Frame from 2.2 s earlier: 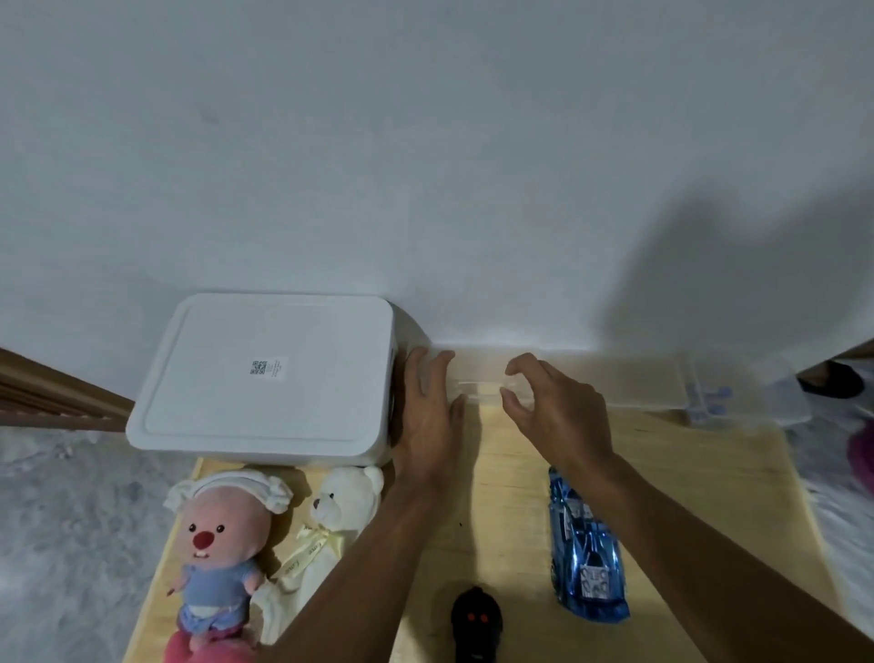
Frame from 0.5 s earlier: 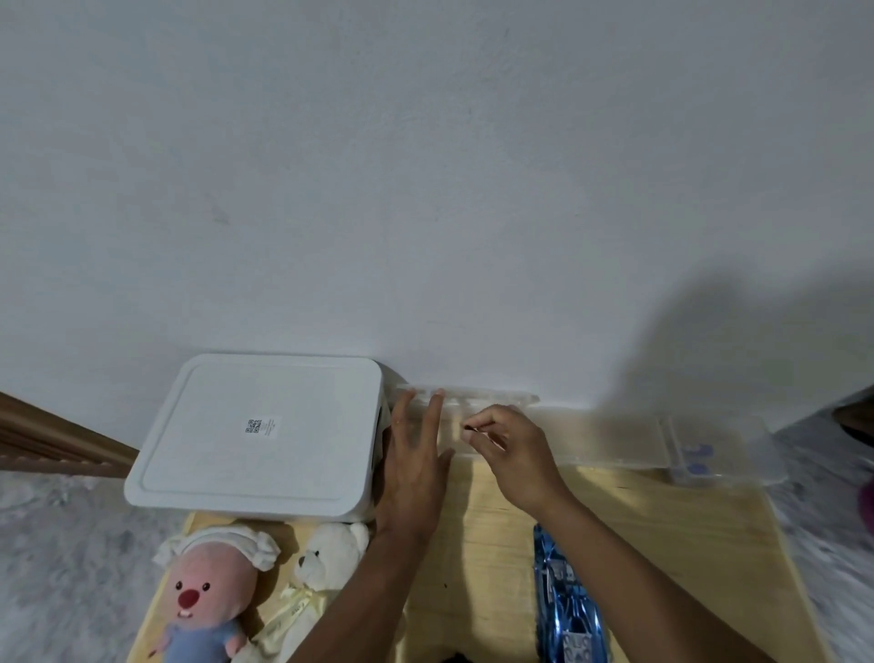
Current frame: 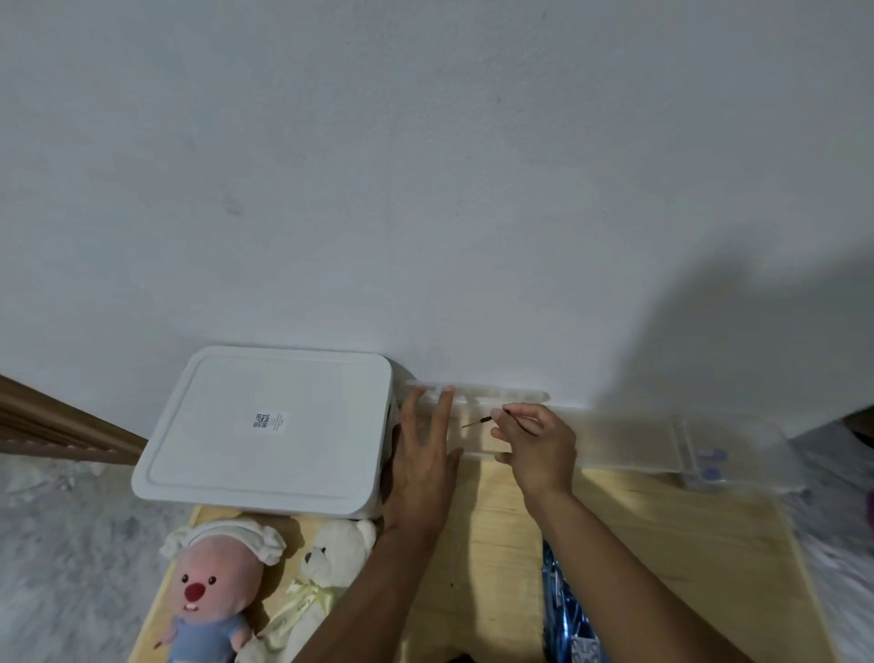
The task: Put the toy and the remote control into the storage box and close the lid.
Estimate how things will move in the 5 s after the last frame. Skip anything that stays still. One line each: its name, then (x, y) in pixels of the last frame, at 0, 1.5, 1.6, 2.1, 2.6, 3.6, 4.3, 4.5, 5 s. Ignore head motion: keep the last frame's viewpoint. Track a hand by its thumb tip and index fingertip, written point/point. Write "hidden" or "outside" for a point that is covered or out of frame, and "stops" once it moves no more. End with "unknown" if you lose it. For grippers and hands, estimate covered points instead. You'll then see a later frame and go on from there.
white storage box lid: (268, 425) (268, 425) (268, 425) (268, 425) (268, 425) (276, 419) (286, 398) (414, 410) outside
clear plastic case with hinged lid: (472, 411) (474, 428) (474, 428) (474, 427) (479, 433) stops
left hand: (458, 457)/(447, 388) (432, 458)/(446, 416) (432, 462)/(445, 420) (425, 464)/(446, 425) (284, 348)/(284, 322) (211, 404)/(174, 370) (184, 394)/(170, 347) (319, 412)/(303, 350) outside/(673, 619)
right hand: (497, 414)/(504, 412) (506, 465)/(501, 440) (507, 467)/(501, 443) (510, 472)/(500, 452) (411, 406)/(420, 384) (327, 438)/(388, 369) (350, 427)/(373, 364) (484, 464)/(513, 397) outside

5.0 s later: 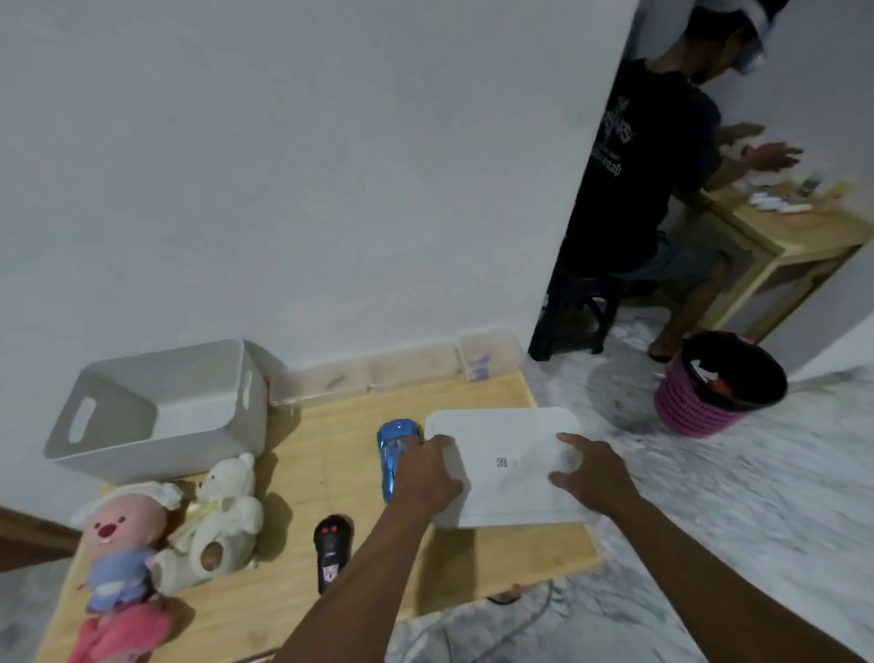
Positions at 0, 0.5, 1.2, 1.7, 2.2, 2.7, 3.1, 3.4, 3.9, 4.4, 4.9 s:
white storage box lid: (508, 463) (516, 508) (530, 493) stops
pink plush doll in blue dress: (126, 544) (126, 544) (126, 544) (131, 541) (123, 532) (56, 485) (73, 386) (127, 391) (165, 414) stops
white teddy bear: (214, 522) (214, 522) (214, 522) (209, 520) (219, 519) (152, 467) (128, 371) (168, 389) (206, 415) stops
left hand: (460, 484)/(448, 439) (491, 538)/(468, 492) (188, 482)/(171, 459) (130, 529)/(120, 493) (139, 539)/(124, 487) (84, 494)/(60, 430) (92, 386)/(66, 346) (136, 392)/(119, 364) (164, 416)/(154, 394) (116, 401)/(118, 380) (134, 607)/(159, 550)
right hand: (547, 479)/(558, 439) (571, 528)/(568, 481) (275, 459)/(282, 422) (195, 530)/(209, 483) (212, 523)/(222, 472) (153, 475)/(161, 415) (128, 370)/(134, 321) (174, 390)/(174, 351) (222, 412)/(218, 385) (197, 384)/(198, 366) (294, 533)/(311, 490)

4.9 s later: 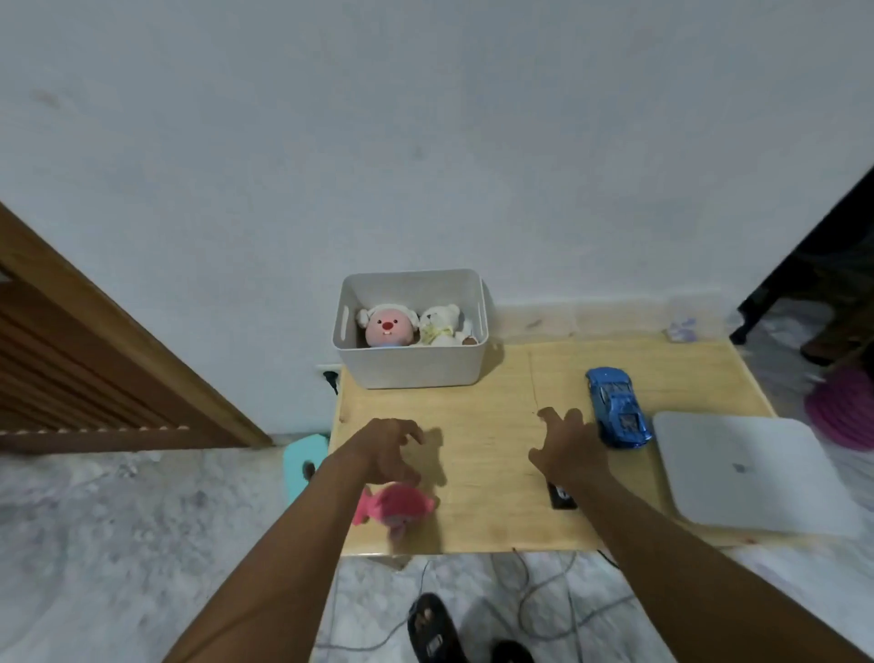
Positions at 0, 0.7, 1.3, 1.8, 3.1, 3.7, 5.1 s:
white storage box lid: (750, 470) (750, 470) (750, 470) (750, 470) (750, 470) (709, 474) (470, 308)
small bright pink plush toy: (396, 504) (429, 433) (401, 315) (404, 354) (349, 345) stops
black remote control: (561, 492) (550, 419) (429, 305) (438, 338) (447, 329) (447, 329) hidden
left hand: (417, 480)/(422, 440) (441, 455)/(436, 425) (392, 317)/(391, 292) (392, 339)/(394, 323) (703, 410)/(686, 374) (729, 496)/(693, 436) (466, 328)/(436, 282)
right hand: (534, 450)/(543, 416) (546, 436)/(548, 401) (431, 313)/(418, 295) (438, 334)/(434, 329) (761, 420)/(760, 394) (809, 510)/(805, 455) (523, 334)/(529, 274)

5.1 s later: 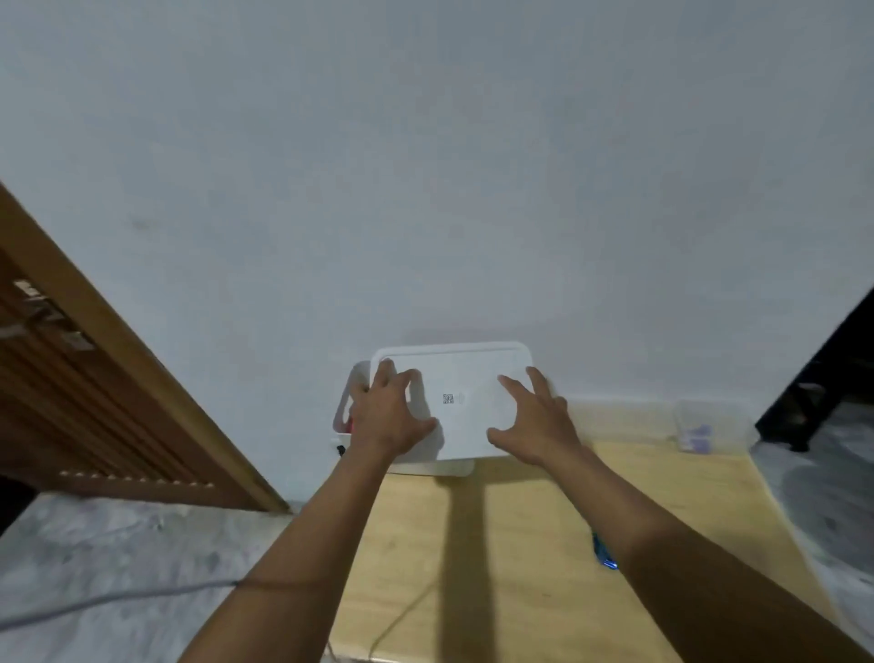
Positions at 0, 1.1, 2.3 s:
white storage box lid: (455, 399) (407, 399) (407, 400)
left hand: (438, 422)/(417, 375) (379, 405)/(372, 375) (380, 404)/(371, 373)
right hand: (491, 432)/(503, 374) (420, 423)/(443, 381) (421, 416)/(440, 374)

